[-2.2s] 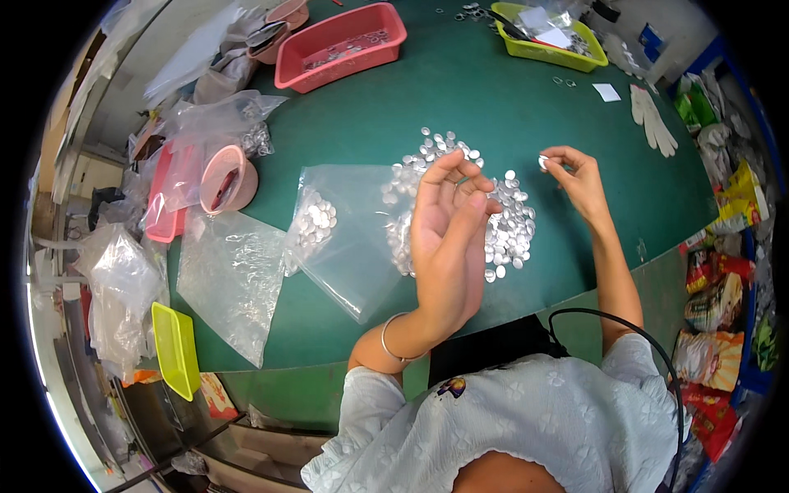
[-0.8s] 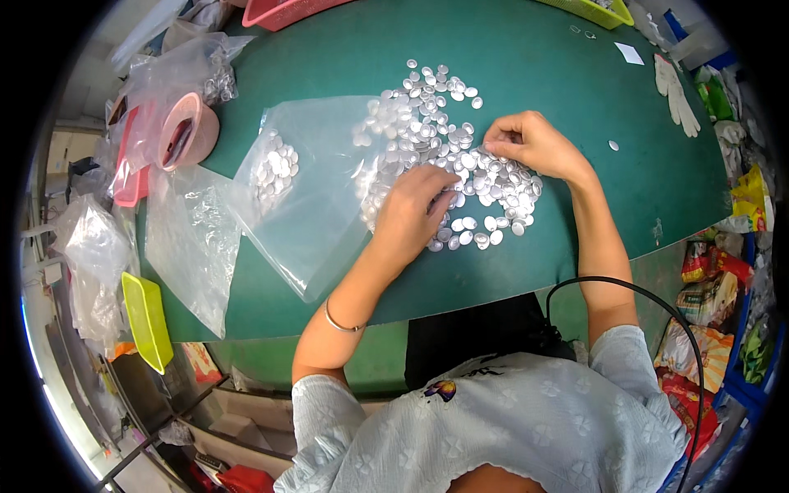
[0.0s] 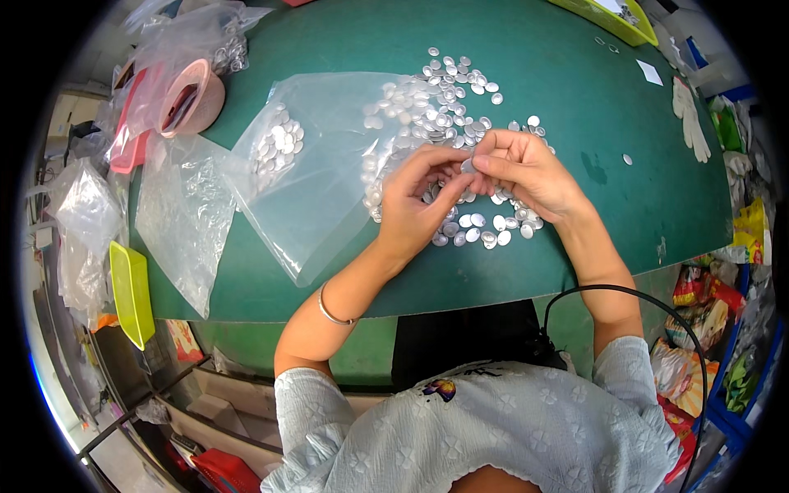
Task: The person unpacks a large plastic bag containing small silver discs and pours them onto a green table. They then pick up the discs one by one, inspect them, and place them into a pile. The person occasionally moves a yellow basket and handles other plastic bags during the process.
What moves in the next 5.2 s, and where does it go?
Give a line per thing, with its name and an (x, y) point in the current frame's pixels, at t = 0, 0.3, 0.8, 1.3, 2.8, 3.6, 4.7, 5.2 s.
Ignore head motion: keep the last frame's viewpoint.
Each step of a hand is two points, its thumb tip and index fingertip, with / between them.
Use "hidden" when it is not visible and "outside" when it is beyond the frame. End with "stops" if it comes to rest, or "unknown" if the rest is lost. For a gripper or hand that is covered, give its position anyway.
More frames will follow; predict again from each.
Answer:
small silver disc: hidden hidden hidden hidden (472, 174) (480, 145) hidden hidden
handful of silver discs: hidden hidden hidden hidden (432, 164) (425, 165) (431, 190) (439, 275)
left hand: (468, 180)/(467, 150) (459, 178)/(467, 160) (416, 146)/(438, 140) (437, 154)/(448, 144) (418, 152)/(447, 147) (446, 160)/(459, 140) (430, 171)/(449, 149) (449, 272)/(458, 248)
right hand: (479, 160)/(474, 165) (479, 160)/(471, 175) (503, 135)/(503, 126) (483, 149)/(477, 131) (479, 184)/(478, 170) (489, 138)/(482, 151) (481, 171)/(472, 147) (497, 200)/(495, 198)

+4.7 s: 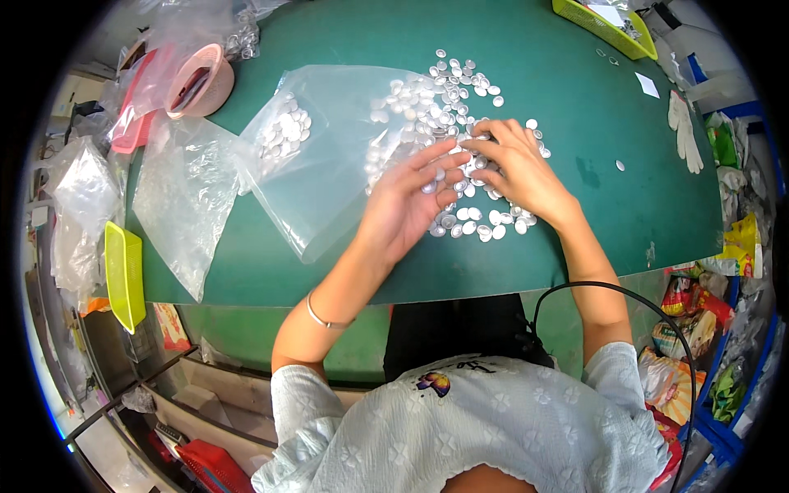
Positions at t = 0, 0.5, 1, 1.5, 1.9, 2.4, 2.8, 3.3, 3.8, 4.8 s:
handful of silver discs: (433, 182) (436, 265) (432, 317) hidden hidden hidden hidden hidden hidden hidden
left hand: (434, 164)/(452, 145) (446, 262)/(456, 240) (448, 314)/(460, 309) (480, 365)/(470, 352) (481, 359)/(477, 350) (462, 394)/(463, 388) (462, 394)/(463, 386) (488, 356)/(484, 351) (488, 355)/(491, 345) (496, 278)/(509, 278)
right hand: (480, 168)/(473, 145) (495, 196)/(493, 194) (550, 299)/(548, 287) (527, 389)/(556, 364) (533, 384)/(559, 374) (549, 427)/(574, 402) (553, 413)/(578, 391) (544, 378)/(571, 357) (537, 379)/(561, 350) (528, 200)/(543, 199)

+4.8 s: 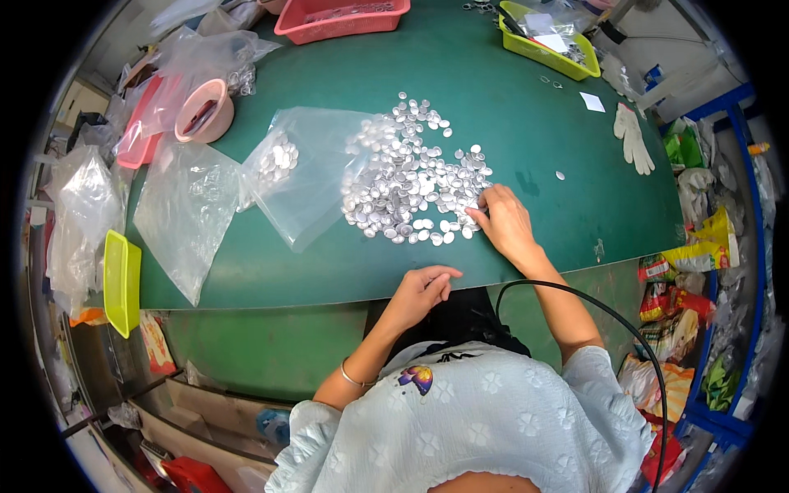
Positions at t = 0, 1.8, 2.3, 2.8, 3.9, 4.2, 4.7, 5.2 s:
handful of silver discs: hidden (417, 296) (417, 302) (408, 250) (405, 183) (410, 185) (413, 188) (416, 202)
left hand: (450, 276)/(462, 276) (442, 295)/(441, 294) (442, 303)/(441, 305) (432, 249)/(434, 250) (425, 173)/(425, 173) (428, 177)/(428, 177) (417, 172)/(419, 176) (418, 178)/(423, 193)
right hand: (474, 211)/(488, 209) (591, 263)/(596, 267) (510, 305)/(510, 319) (509, 331)/(507, 316) (436, 175)/(435, 171) (439, 179)/(439, 178) (451, 160)/(451, 153) (445, 178)/(444, 162)

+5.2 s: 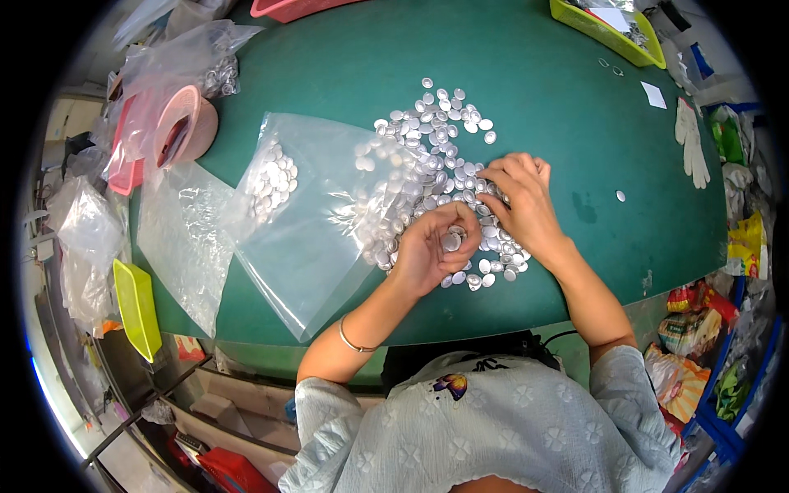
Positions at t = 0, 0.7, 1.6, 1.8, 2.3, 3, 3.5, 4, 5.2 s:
handful of silver discs: (451, 242) (453, 242) (446, 229) (446, 221) (445, 241) (447, 226) (449, 241) (454, 237) (448, 232)
small silver disc: hidden (480, 201) (476, 211) (467, 211) hidden hidden hidden hidden hidden
small silver disc: hidden hidden hidden hidden (525, 179) (483, 210) hidden hidden hidden
small silver disc: hidden hidden hidden hidden hidden hidden (526, 174) (513, 180) (486, 220)
left hand: (453, 207)/(460, 231) (467, 207)/(486, 219) (468, 211)/(477, 218) (461, 207)/(465, 215) (454, 220)/(463, 221) (476, 219)/(479, 210) (450, 227)/(464, 231) (473, 217)/(490, 218) (486, 226)/(481, 205)
right hand: (486, 197)/(486, 178) (487, 195)/(483, 192) (487, 213)/(485, 213) (488, 213)/(492, 205) (527, 184)/(527, 170) (492, 205)/(490, 197) (520, 182)/(518, 165) (509, 185)/(513, 181) (500, 215)/(483, 214)

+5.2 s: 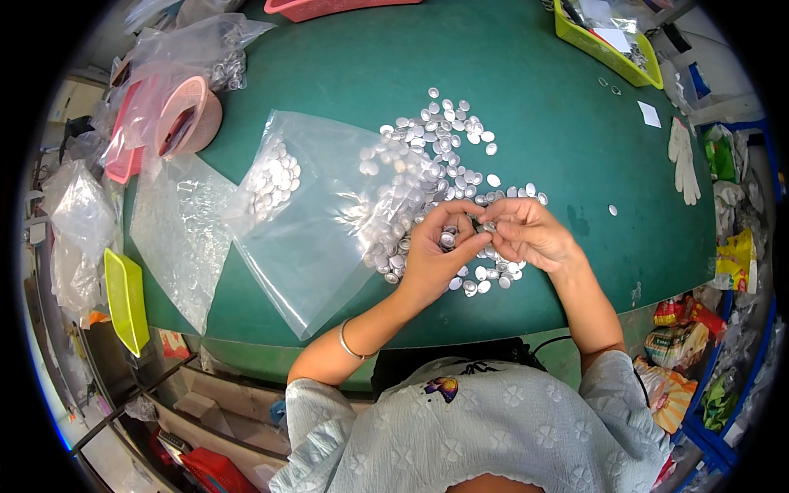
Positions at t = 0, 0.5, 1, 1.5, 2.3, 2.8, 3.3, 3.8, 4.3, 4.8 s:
left hand: (485, 234)/(481, 213) (467, 219)/(477, 229) (460, 215)/(473, 232) (477, 225)/(488, 220) (467, 220)/(475, 227) (474, 220)/(488, 223) (474, 226)/(479, 224) (469, 222)/(484, 222) (479, 231)/(486, 234) (448, 213)/(463, 233)
right hand: (500, 223)/(483, 222) (509, 194)/(505, 192) (506, 211)/(510, 196) (492, 229)/(497, 219) (518, 207)/(519, 197) (501, 222)/(497, 216) (512, 208)/(508, 184) (504, 213)/(506, 204) (494, 221)/(491, 218) (507, 210)/(505, 197)

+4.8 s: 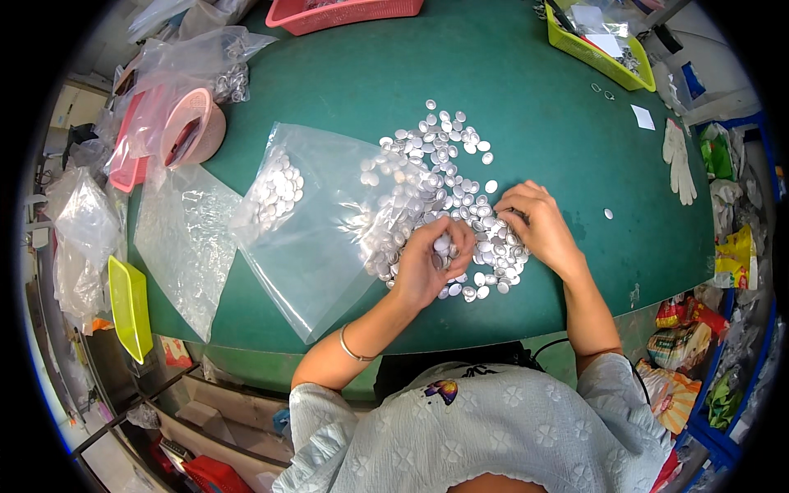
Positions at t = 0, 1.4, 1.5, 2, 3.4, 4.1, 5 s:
left hand: (446, 221)/(461, 240) (475, 233)/(479, 235) (475, 234)/(479, 235) (475, 236)/(477, 233) (470, 227)/(484, 226) (459, 224)/(472, 231) (459, 223)/(472, 219)
right hand: (504, 217)/(501, 205) (489, 236)/(484, 225) (489, 236)/(484, 225) (489, 233)/(486, 226) (507, 217)/(512, 208) (503, 216)/(505, 208) (542, 163)/(537, 164)

